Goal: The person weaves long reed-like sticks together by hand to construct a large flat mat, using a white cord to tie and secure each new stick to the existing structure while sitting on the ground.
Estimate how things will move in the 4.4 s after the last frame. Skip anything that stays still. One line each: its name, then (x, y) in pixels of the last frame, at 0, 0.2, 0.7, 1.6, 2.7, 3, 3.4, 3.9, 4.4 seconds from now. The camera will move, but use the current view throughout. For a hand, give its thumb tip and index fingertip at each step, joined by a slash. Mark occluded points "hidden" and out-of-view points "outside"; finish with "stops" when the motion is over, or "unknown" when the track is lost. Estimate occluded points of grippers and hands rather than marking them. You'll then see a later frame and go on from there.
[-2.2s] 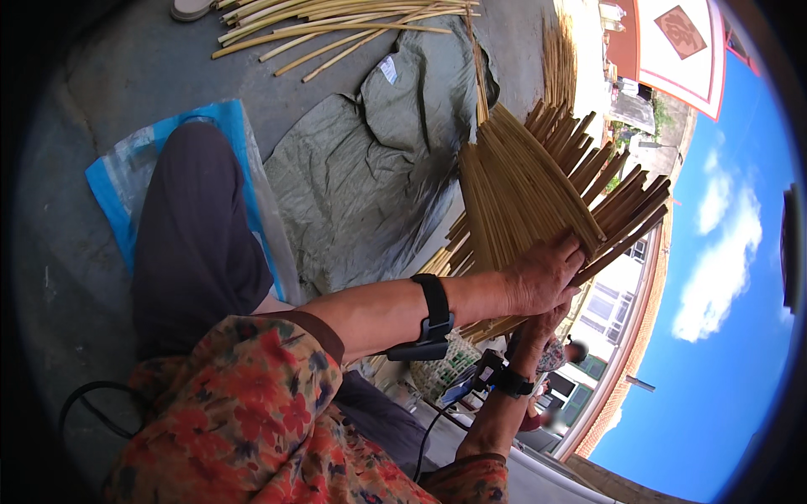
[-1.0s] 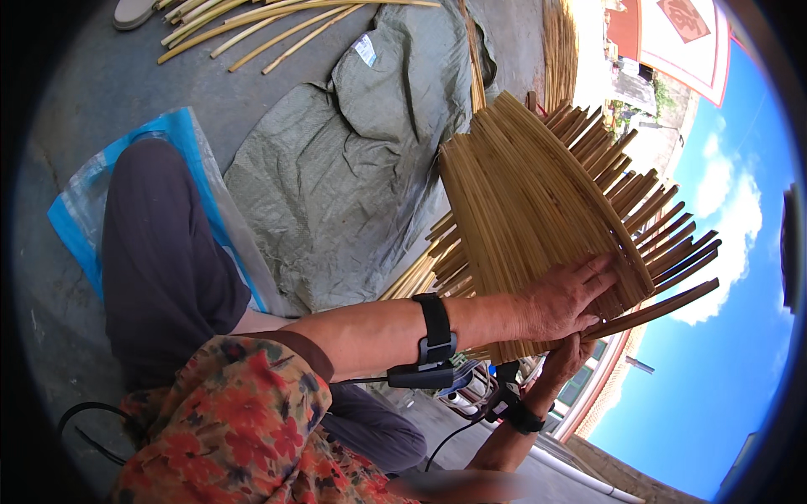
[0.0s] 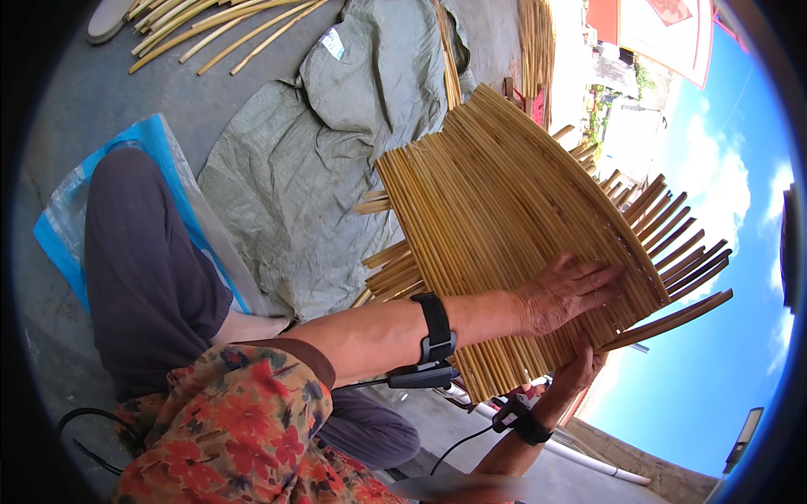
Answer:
woven reed mat: (517, 246) (514, 247) (512, 252) (467, 198) (297, 146) (306, 152) (310, 144) stops
white cord: hidden hidden hidden hidden (426, 125) (426, 125) (419, 119) (441, 157) (456, 117)
left hand: (588, 311)/(618, 290) (583, 316)/(614, 292) (585, 329)/(616, 292) (476, 210)/(486, 209) (147, 60)/(154, 72) (257, 86)/(286, 69) (329, 159)/(352, 133) (348, 135)/(377, 122) (343, 156)/(365, 142)
right hand: (584, 336)/(597, 317) (586, 341)/(598, 319) (600, 348)/(603, 332) (504, 273)/(527, 229) (290, 224)/(299, 207) (403, 178)/(409, 172) (399, 169)/(402, 168) (439, 161)/(433, 160) (505, 116)/(503, 111)

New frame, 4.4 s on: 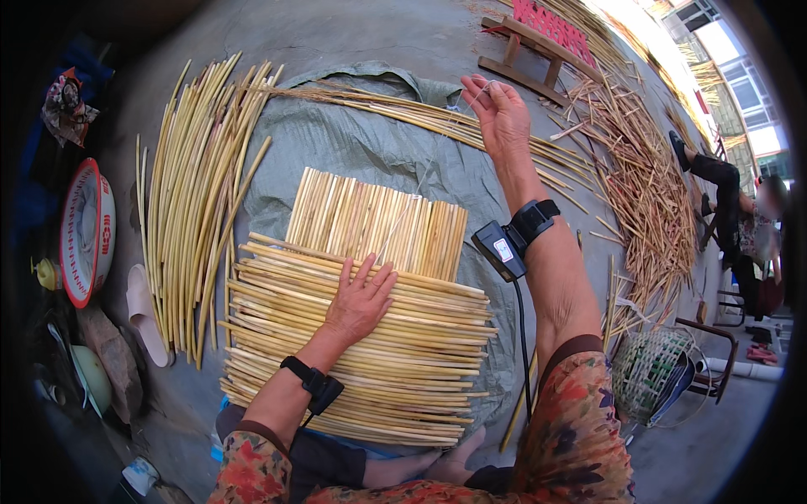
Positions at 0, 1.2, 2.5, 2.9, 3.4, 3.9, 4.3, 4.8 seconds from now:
woven reed mat: (363, 306) (363, 306) (363, 306) (363, 306) (364, 297) (380, 286) (384, 280) (384, 295)
white cord: (431, 170) (412, 177) hidden hidden (432, 192) stops
left hand: (389, 302)/(394, 276) (400, 233)/(404, 215) (366, 337)/(369, 305) (366, 373)/(379, 346) (298, 396)/(328, 381) (317, 400)/(352, 382) (348, 408)/(373, 377) (337, 400)/(353, 380)
right hand: (493, 81)/(487, 80) (426, 158)/(430, 157) (431, 417)/(427, 425) (425, 413)/(422, 407) (410, 400)/(413, 401) (445, 392)/(442, 383) (460, 388)/(458, 379) (485, 379)/(496, 373)

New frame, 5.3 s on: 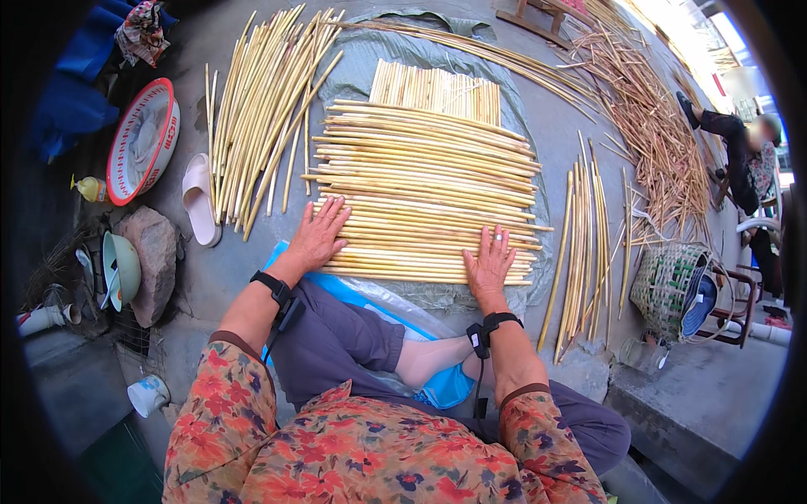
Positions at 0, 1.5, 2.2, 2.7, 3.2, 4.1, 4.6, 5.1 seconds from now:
white cord: (468, 92) (468, 92) (468, 92) (468, 92) (468, 92) (465, 91) (506, 64) (519, 98)
left hand: (344, 242)/(348, 209) (259, 242)/(259, 220) (259, 239)/(259, 217) (259, 242)/(257, 222) (293, 124)/(295, 121) (423, 140)/(421, 125) stops
right hand: (464, 254)/(485, 229) (429, 168)/(434, 138) (423, 143)/(437, 116) (412, 152)/(423, 122) (422, 128)/(422, 113) (474, 37)/(473, 44) outside unknown

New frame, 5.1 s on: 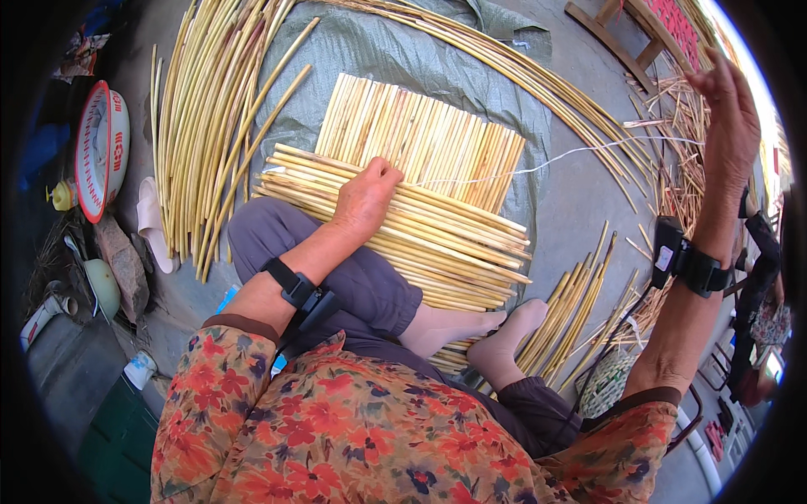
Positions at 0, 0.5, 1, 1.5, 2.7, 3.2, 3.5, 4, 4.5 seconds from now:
white cord: (549, 161) (512, 172) (493, 188) (484, 189) (463, 209) (457, 208) (470, 204) (470, 200) (460, 203)
left hand: (390, 190)/(398, 178) (396, 212)/(399, 177) (393, 212)/(388, 183) (395, 209)/(389, 180) (394, 206)/(396, 202) (394, 196)/(393, 193) stops

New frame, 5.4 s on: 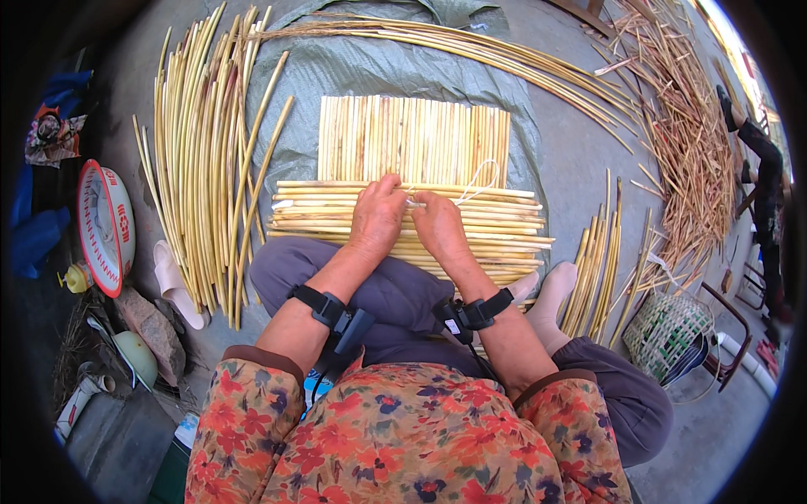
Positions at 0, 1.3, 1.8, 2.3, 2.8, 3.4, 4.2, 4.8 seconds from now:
white cord: (467, 192) (470, 190) (471, 190) (470, 191) (472, 192) (435, 218) (441, 223) (489, 103)
left hand: (400, 205)/(401, 201) (401, 206)/(404, 200) (403, 204)/(405, 200) (405, 204)/(405, 201) (407, 207)/(407, 203) (408, 207)/(409, 204) (413, 211)/(416, 208) (417, 211)/(416, 209)
right hand: (418, 208)/(418, 197) (416, 197)/(420, 195) (419, 203)/(423, 208) (418, 196)/(427, 201) (420, 200)/(427, 203) (421, 179)/(432, 178) (424, 175)/(428, 178) outside

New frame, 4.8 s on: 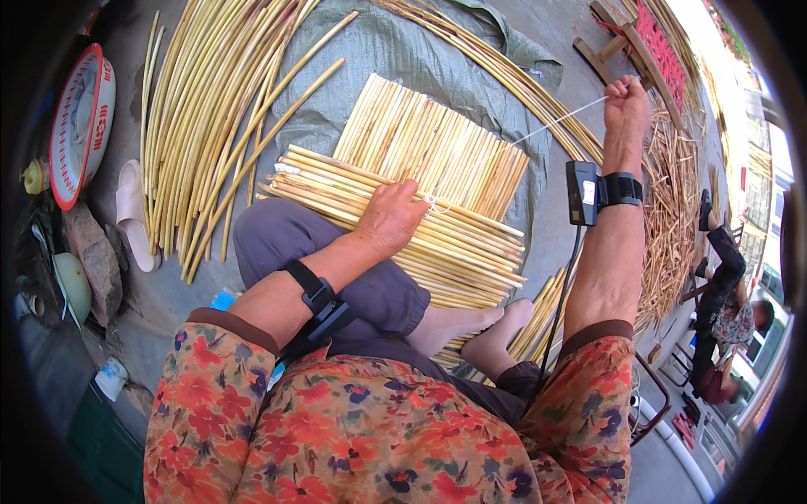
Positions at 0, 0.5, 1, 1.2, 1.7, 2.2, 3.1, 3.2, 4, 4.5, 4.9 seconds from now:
white cord: (517, 142) (495, 168) (444, 183) (461, 186) (498, 135) (487, 125) (500, 164) (500, 164) (500, 164) (516, 172) (551, 172)
left hand: (416, 216)/(415, 213) (415, 230)/(412, 226) (413, 232)/(413, 226) (412, 221)/(423, 207) (397, 208)/(417, 187) (399, 213)/(418, 191) (183, 201)/(170, 183) (183, 202)/(169, 183) (192, 200)/(179, 181) (190, 190)/(177, 172) (190, 186)/(178, 168)
right hand: (626, 76)/(620, 77) (446, 195)/(440, 185) (466, 144)/(472, 144) (481, 138)/(484, 136) (532, 103)/(531, 103) (523, 82)/(524, 84) (391, 204)/(386, 198) (390, 204)/(386, 198) (432, 187)/(427, 186) (585, 144)/(579, 131) (644, 162)/(641, 147)

